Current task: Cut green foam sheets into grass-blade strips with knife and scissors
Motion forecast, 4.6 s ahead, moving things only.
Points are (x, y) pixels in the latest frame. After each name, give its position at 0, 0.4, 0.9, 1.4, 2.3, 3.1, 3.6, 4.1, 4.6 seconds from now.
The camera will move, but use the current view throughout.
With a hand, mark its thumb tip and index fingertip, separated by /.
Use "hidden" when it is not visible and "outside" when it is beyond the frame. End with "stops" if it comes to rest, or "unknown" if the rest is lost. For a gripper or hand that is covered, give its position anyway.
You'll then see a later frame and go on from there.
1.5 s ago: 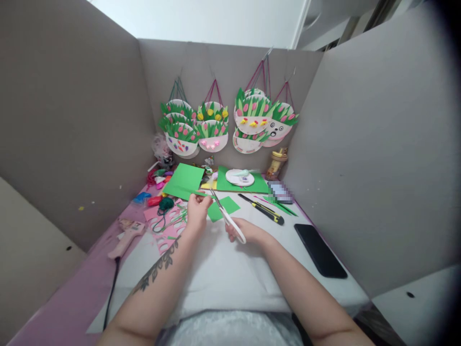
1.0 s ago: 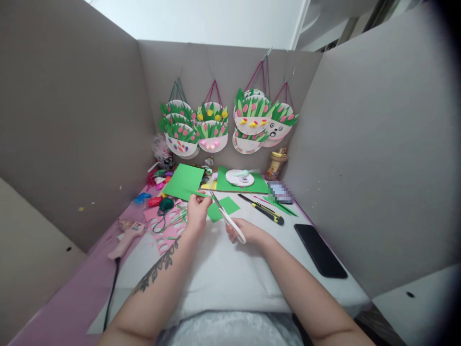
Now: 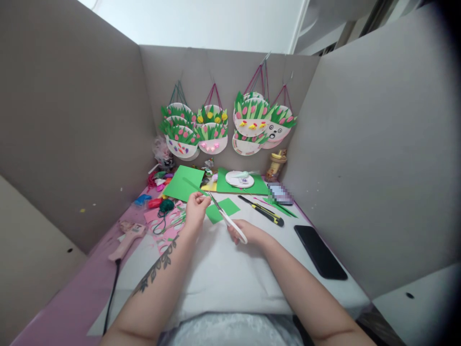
white-handled scissors: (226, 215) (227, 215) (227, 215) (228, 215) (229, 216) (262, 194) (258, 198) (241, 205) (226, 218)
narrow green foam strip: (196, 187) (197, 187) (200, 189) (205, 193) (211, 198) (229, 209) (232, 212) (212, 196) (198, 190)
left hand: (211, 197)/(203, 194) (212, 198)/(203, 195) (212, 198)/(204, 195) (212, 198)/(210, 202) (215, 201)/(213, 206) (218, 215)/(219, 218) (227, 212)/(227, 220) (218, 204)/(215, 208) (208, 196)/(207, 200)
right hand: (231, 235)/(230, 233) (233, 236)/(233, 233) (234, 234)/(235, 235) (236, 234)/(235, 234) (236, 234)/(236, 234) (249, 204)/(245, 202) (242, 213)/(238, 211) (232, 223)/(232, 223) (225, 235)/(227, 235)

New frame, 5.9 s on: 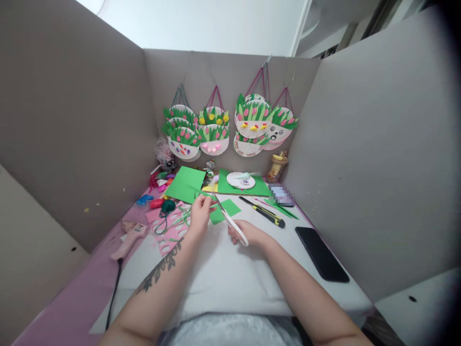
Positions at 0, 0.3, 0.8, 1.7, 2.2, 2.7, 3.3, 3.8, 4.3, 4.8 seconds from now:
narrow green foam strip: (202, 192) (202, 192) (203, 191) (204, 192) (207, 192) (207, 192) (208, 192) (210, 194) (211, 194) (214, 197)

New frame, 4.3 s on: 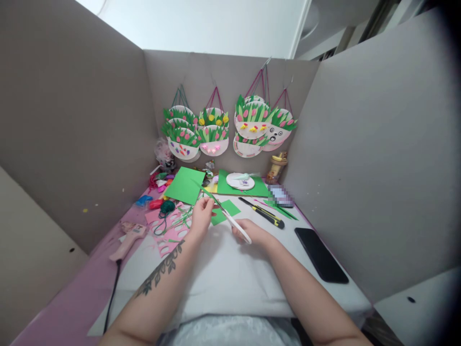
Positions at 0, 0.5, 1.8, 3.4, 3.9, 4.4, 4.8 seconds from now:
white-handled scissors: (230, 218) (231, 218) (232, 218) (232, 217) (244, 203) (235, 211) (229, 219)
narrow green foam strip: (211, 195) (213, 197) (214, 198) (215, 198) (228, 209) (215, 199) (209, 195)
left hand: (214, 199)/(213, 203) (217, 201)/(217, 206) (217, 202)/(215, 206) (218, 205)/(217, 208) (232, 216)/(231, 219) (218, 204)/(217, 209) (212, 199)/(211, 204)
right hand: (237, 236)/(235, 235) (237, 238)/(234, 235) (238, 237)/(236, 234) (233, 230)/(234, 231) (231, 219)/(236, 216) (229, 224)/(232, 222) (228, 236)/(229, 235)

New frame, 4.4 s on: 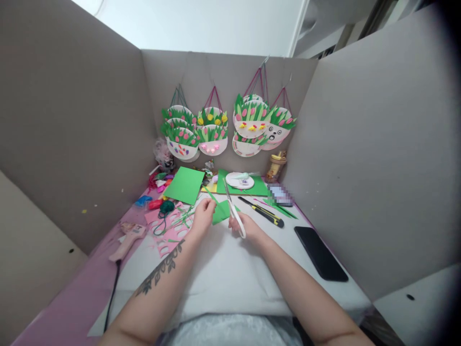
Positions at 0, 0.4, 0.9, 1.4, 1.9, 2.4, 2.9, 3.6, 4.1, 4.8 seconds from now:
white-handled scissors: (234, 210) (228, 219) (227, 220) (227, 220) (225, 220) (224, 219) (235, 209) (249, 200) (259, 197) (264, 194)
narrow green foam strip: (214, 199) (208, 195) (211, 198) (211, 199) (211, 200) (209, 199) (210, 199) (230, 206) (234, 214) (233, 208)
left hand: (217, 204)/(216, 209) (210, 199)/(210, 204) (211, 199)/(210, 203) (210, 201)/(210, 205) (210, 200)/(210, 204) (209, 201)/(209, 204) (212, 201)/(211, 204) (230, 216)/(227, 217) (239, 223)/(234, 213) (225, 209)/(223, 210)
right hand: (228, 224)/(231, 221) (227, 236)/(229, 234) (226, 236)/(229, 236) (231, 241)/(228, 235) (229, 240)/(229, 236) (230, 236)/(230, 235) (232, 226)/(231, 224) (235, 215)/(237, 211) (240, 207)/(246, 207) (246, 203)/(251, 202)

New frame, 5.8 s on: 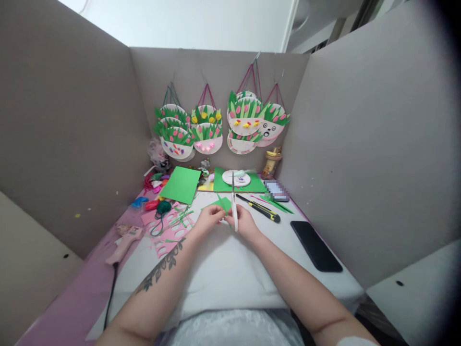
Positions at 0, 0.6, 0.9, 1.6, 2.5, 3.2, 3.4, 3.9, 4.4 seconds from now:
white-handled scissors: (234, 202) (222, 217) (221, 217) (221, 217) (221, 214) (238, 199) (236, 201) (233, 203) (233, 203)
narrow green foam strip: (223, 206) (206, 193) (206, 193) (205, 192) (204, 193) (225, 211) (224, 210) (224, 206) (221, 209)
left hand: (226, 213)/(224, 216) (209, 196)/(207, 202) (209, 196)/(207, 203) (208, 196)/(206, 203) (209, 200)/(206, 202) (228, 211)/(222, 215) (228, 211)/(222, 215) (229, 213)/(224, 216) (219, 208)/(215, 214)
right hand: (225, 217)/(229, 214) (220, 231)/(222, 232) (220, 232)/(222, 233) (220, 231)/(223, 232) (221, 230)/(223, 229) (226, 216)/(229, 214) (225, 219)/(226, 217) (223, 218)/(226, 215) (226, 221)/(227, 216)

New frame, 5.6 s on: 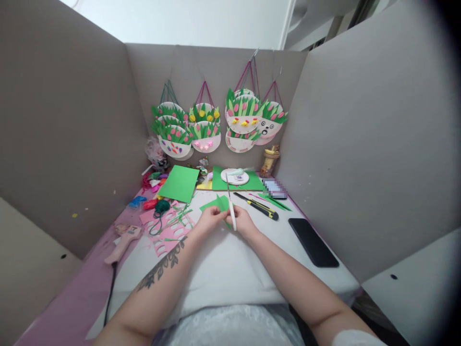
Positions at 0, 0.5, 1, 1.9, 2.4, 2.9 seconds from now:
white-handled scissors: (230, 204) (236, 199) (243, 204) stops
narrow green foam strip: (222, 207) (207, 203) (214, 207) (279, 181) (275, 198) (275, 198)
left hand: (229, 212)/(219, 217) (211, 199)/(206, 203) (218, 206)/(215, 208) (221, 208)/(222, 215) (218, 214)/(220, 214) (216, 213)/(217, 212)
right hand: (225, 218)/(227, 214) (231, 212)/(235, 211) (247, 209)/(248, 207) (280, 178)/(285, 177) unknown

